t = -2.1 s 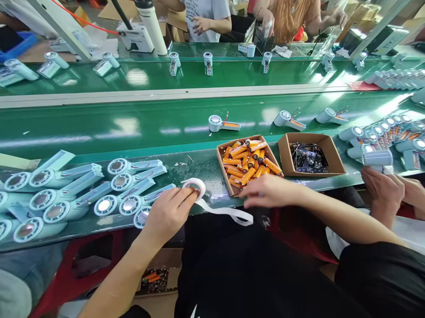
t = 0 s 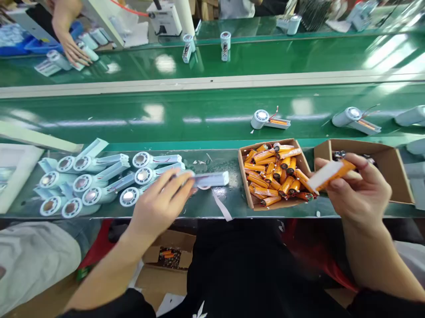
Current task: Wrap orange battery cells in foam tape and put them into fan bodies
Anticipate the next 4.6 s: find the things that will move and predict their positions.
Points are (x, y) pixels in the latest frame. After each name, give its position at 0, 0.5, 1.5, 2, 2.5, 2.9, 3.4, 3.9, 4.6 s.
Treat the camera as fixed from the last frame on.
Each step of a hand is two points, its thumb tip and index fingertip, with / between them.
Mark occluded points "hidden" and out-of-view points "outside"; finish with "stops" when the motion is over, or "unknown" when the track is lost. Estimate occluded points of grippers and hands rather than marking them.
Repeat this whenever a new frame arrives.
small white foam tape roll: (204, 185) (204, 185) (207, 183) (221, 204) (229, 206) (237, 203) (244, 211) (252, 222) (254, 218)
light blue fan body: (199, 180) (225, 123) (229, 121) (254, 135) stops
orange battery cell: (330, 175) (246, 111) (238, 123) (266, 137) stops
orange battery cell: hidden hidden hidden hidden hidden (272, 162) (275, 201) (269, 205) (262, 209)
left hand: (188, 186)/(198, 179) (221, 126)/(222, 127) (211, 176)/(208, 172) (215, 210)/(220, 207) (218, 214)/(229, 212) (227, 211)/(236, 209) (234, 217)/(243, 217) (242, 227)/(249, 229) (245, 221)/(246, 226)
right hand: (328, 178)/(349, 155) (244, 118)/(242, 104) (239, 126)/(234, 124) (236, 249)/(253, 250) (271, 173)/(264, 168) (267, 170)/(263, 156) (269, 193)/(276, 176) (250, 205)/(252, 209) (258, 214)/(250, 205)

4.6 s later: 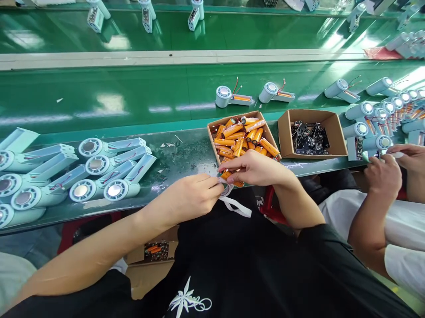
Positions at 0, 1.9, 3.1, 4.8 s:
light blue fan body: (126, 185) (126, 185) (169, 185) hidden
orange battery cell: (230, 177) (299, 189) (188, 179) hidden
left hand: (216, 191)/(218, 196) (209, 201)/(207, 195) (165, 190)/(168, 191) (168, 310)/(168, 308)
right hand: (227, 181)/(219, 176) (299, 195)/(315, 182) (184, 187)/(176, 183) unknown

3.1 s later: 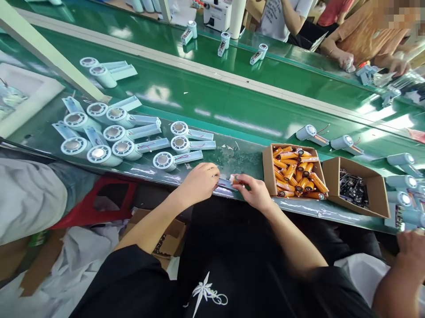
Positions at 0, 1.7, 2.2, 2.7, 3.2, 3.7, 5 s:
large white foam tape roll: hidden outside outside outside (180, 247) (202, 228) (232, 216)
light blue fan body: (221, 180) hidden hidden (269, 121) stops
orange battery cell: (237, 181) hidden hidden hidden hidden hidden (288, 136)
left hand: (216, 183)/(217, 185) (159, 306)/(158, 304) outside outside/(122, 315) (185, 275)/(187, 216) (218, 236)/(210, 240) (237, 219)/(232, 227)

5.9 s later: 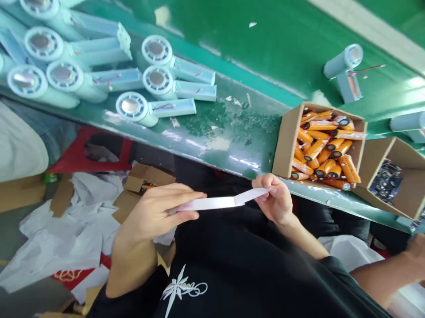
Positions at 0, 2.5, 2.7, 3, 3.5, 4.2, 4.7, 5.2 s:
large white foam tape roll: (206, 204) (311, 122) (311, 122) (311, 122) (311, 122) (312, 117) (303, 115) (275, 95)
light blue fan body: hidden outside outside (336, 30) (349, 23) (375, 18) hidden hidden
orange battery cell: hidden hidden outside hidden (368, 23) (374, 36) outside outside
left hand: (198, 209)/(207, 195) outside outside (284, 58)/(283, 65) (303, 50)/(298, 56) (302, 148)/(330, 122) (287, 146)/(313, 125) (259, 138)/(294, 108)

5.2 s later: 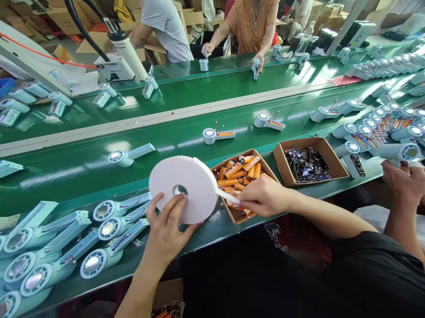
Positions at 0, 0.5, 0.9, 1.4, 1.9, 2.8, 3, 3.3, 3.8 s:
large white foam tape roll: (183, 189) (186, 193) (188, 196) (187, 198) (190, 199) (199, 205) (228, 239) (181, 221) (181, 221)
light blue fan body: (127, 156) (127, 156) (127, 156) (127, 156) (127, 156) (127, 156) (127, 156) (127, 156) (163, 148)
orange battery cell: hidden hidden (232, 168) (230, 163) (233, 160) (244, 181) (282, 135) (236, 161) (197, 137)
right hand: (238, 204)/(236, 206) (225, 188)/(224, 184) (227, 172)/(225, 167) (229, 167)/(228, 163) (231, 166)/(228, 157) (240, 180)/(243, 166) (274, 149)/(282, 139) (241, 166)/(248, 143) (205, 145)/(201, 131)

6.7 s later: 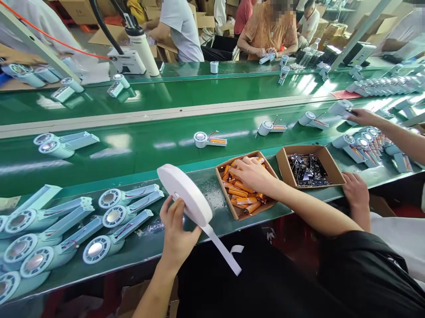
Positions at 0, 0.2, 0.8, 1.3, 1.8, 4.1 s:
large white foam tape roll: (185, 194) (190, 196) (191, 199) (209, 192) (202, 205) (186, 210)
light blue fan body: (120, 197) (120, 197) (120, 197) (120, 197) (120, 197) (203, 151)
orange battery cell: hidden (236, 166) (228, 180) (249, 176) hidden hidden
left hand: (199, 215)/(186, 199) (196, 215)/(192, 200) (186, 221)/(196, 204) (200, 218)/(203, 201) (213, 234)/(204, 211) (198, 152)/(201, 152)
right hand: (235, 176)/(230, 174) (237, 167)/(230, 162) (231, 189)/(215, 172) (238, 178)/(240, 162) unknown

